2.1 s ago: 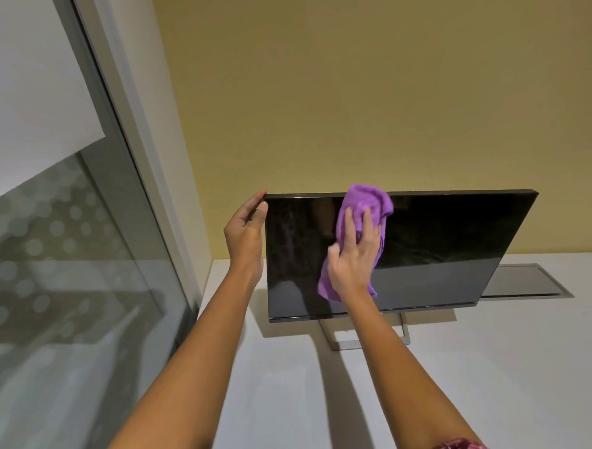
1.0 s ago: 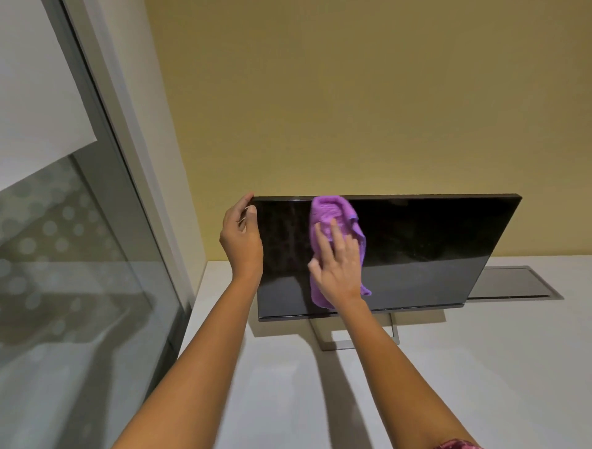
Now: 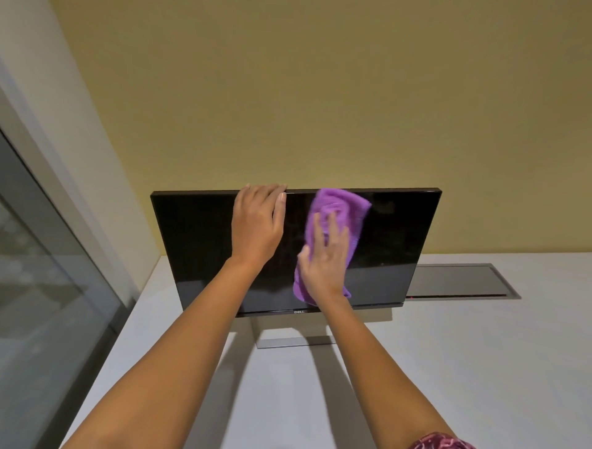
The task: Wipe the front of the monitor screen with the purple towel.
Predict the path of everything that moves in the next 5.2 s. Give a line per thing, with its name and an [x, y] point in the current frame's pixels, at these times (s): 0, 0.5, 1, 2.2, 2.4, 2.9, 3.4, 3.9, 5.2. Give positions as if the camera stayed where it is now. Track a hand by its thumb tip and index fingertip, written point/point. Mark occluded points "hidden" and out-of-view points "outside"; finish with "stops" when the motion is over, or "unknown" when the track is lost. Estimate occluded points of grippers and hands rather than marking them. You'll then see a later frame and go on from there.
purple towel: [329, 241] [373, 226] [386, 217] [404, 229] [392, 266] [396, 232] [356, 265] [341, 292] [287, 282]
left hand: [278, 193]/[279, 187] [319, 189]/[316, 188] [322, 192]/[323, 187] [318, 192]/[322, 189] [318, 194]/[323, 189] [317, 196]/[322, 188] [319, 198]/[323, 188] [272, 197]/[275, 189] [238, 198]/[243, 187]
right hand: [306, 244]/[320, 210] [345, 223]/[360, 192] [392, 198]/[394, 182] [397, 224]/[413, 196] [390, 256]/[413, 240] [377, 226]/[397, 200] [347, 287]/[330, 268] [342, 298]/[311, 294] [286, 306]/[256, 285]

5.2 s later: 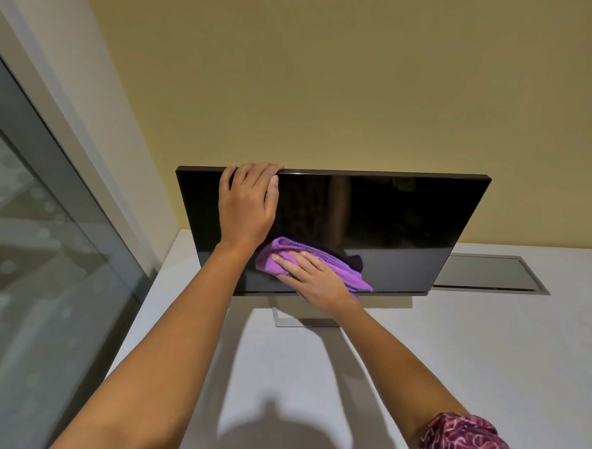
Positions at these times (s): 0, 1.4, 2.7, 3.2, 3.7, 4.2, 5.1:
purple towel: [310, 264] [348, 314] [360, 317] [388, 316] [428, 318] [433, 315] [452, 318]
left hand: [268, 175]/[273, 164] [241, 179]/[250, 167] [259, 174]/[261, 170] [351, 185]/[347, 171] [372, 185]/[365, 173] stops
right hand: [306, 287]/[278, 265] [326, 331]/[309, 299] [333, 318]/[319, 294] [357, 322]/[353, 307] [397, 312]/[386, 293] [402, 327]/[395, 306] [416, 313]/[416, 294]

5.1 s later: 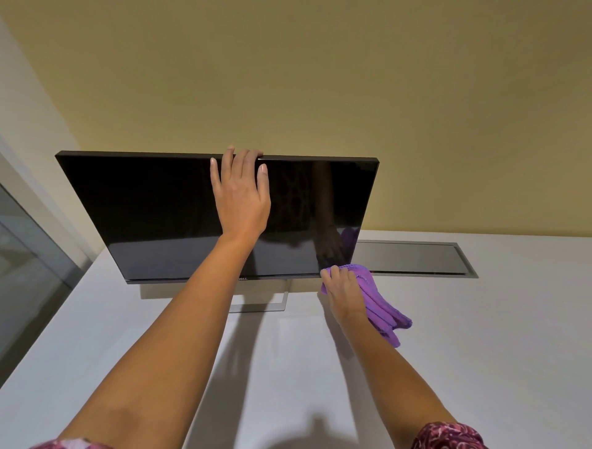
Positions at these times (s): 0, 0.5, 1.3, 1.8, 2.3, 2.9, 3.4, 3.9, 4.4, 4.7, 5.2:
purple towel: [368, 298] [351, 299] [332, 297] [327, 301] [276, 302] [190, 315] [140, 318] [181, 313] [137, 318] [135, 318] [145, 304]
left hand: [257, 165]/[253, 152] [257, 165]/[254, 152] [249, 170]/[253, 151] [233, 171]/[238, 152] [134, 165]/[140, 149] [65, 178]/[80, 172] [67, 179]/[83, 173] [69, 179]/[86, 173] stops
right hand: [336, 295]/[337, 277] [313, 295]/[319, 285] [308, 289]/[309, 277] [301, 294]/[308, 280] [253, 294]/[256, 275] [167, 298]/[172, 275] [122, 302]/[123, 273] [162, 301]/[161, 281] [121, 296]/[124, 274] [125, 294]/[130, 269] [143, 292]/[141, 277]

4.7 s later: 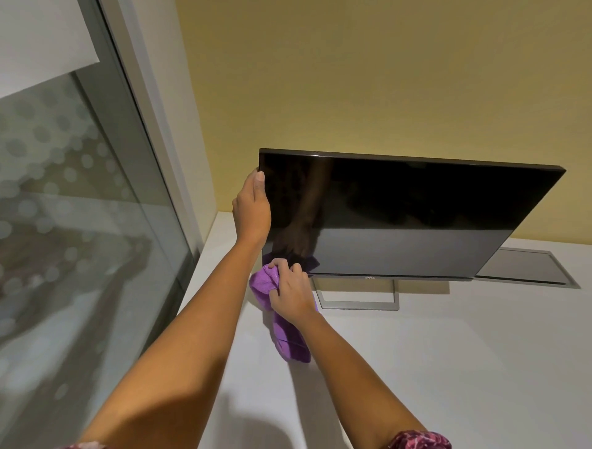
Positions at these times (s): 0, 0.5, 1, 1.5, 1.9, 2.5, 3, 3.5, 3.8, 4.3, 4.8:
purple towel: [281, 311] [295, 298] [284, 307] [289, 306] [287, 288] [366, 292] [367, 293] [470, 303] [478, 304] [505, 296] [492, 200]
left hand: [260, 175]/[259, 170] [261, 174]/[262, 170] [261, 175]/[263, 170] [261, 175]/[263, 170] [261, 174]/[264, 170] [270, 168]/[254, 149] [354, 165]/[351, 150] [363, 158]/[349, 157] [413, 161]/[400, 153] [430, 161]/[414, 155] [440, 165]/[428, 157]
right hand: [270, 287]/[271, 263] [291, 286]/[289, 271] [267, 278]/[267, 263] [268, 294]/[269, 275] [293, 299]/[277, 270] [352, 308]/[337, 278] [369, 301]/[347, 277] [468, 305]/[459, 276] [459, 297]/[457, 276] [528, 275]/[528, 257] [475, 169]/[464, 149]

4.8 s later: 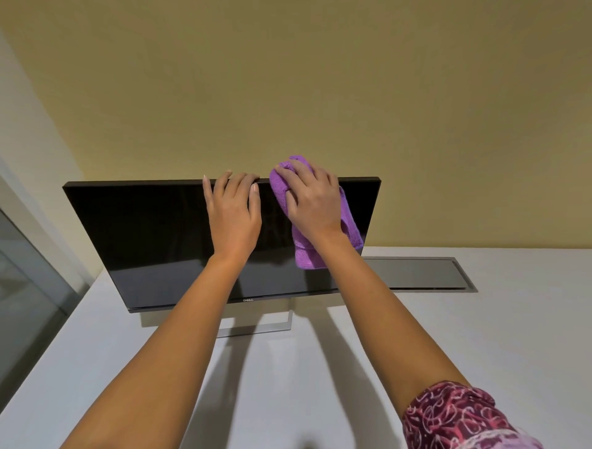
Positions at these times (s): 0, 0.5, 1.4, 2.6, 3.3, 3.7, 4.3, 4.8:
purple towel: [316, 215] [352, 211] [330, 284] [289, 212] [147, 205] [159, 255] [176, 255] [193, 286]
left hand: [250, 185]/[251, 178] [250, 183]/[254, 177] [251, 184]/[253, 177] [166, 192]/[165, 177] [5, 198]/[81, 198] [18, 200]/[94, 206] [87, 215]/[95, 208] [87, 216]/[91, 207]
right hand: [292, 186]/[283, 169] [372, 194]/[373, 172] [359, 260]/[362, 253] [239, 179]/[241, 175] [93, 211]/[77, 184] [118, 261]/[88, 261] [134, 272]/[115, 266] [157, 309]/[142, 301]

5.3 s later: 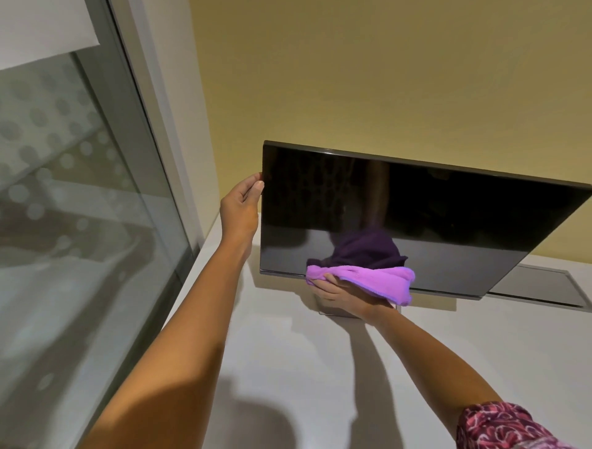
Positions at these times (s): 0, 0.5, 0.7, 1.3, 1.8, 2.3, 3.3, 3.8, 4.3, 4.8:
purple towel: [364, 281] [420, 334] [383, 339] [377, 347] [351, 322] [359, 337] [413, 354] [399, 354] [349, 324] [363, 334]
left hand: [259, 183]/[255, 172] [260, 191]/[252, 178] [270, 241]/[244, 222] [289, 330]/[283, 317] [290, 332]/[284, 318] [290, 332]/[284, 318] [288, 331]/[284, 317] [289, 327]/[284, 316] [291, 329]/[284, 318] [289, 333]/[284, 318]
right hand: [338, 290]/[316, 275] [392, 321]/[385, 299] [364, 314]/[364, 304] [335, 352]/[336, 321] [317, 322]/[312, 298] [323, 322]/[323, 306] [387, 315]/[390, 312] [374, 318]/[383, 308] [315, 297]/[318, 281] [330, 336]/[326, 314]

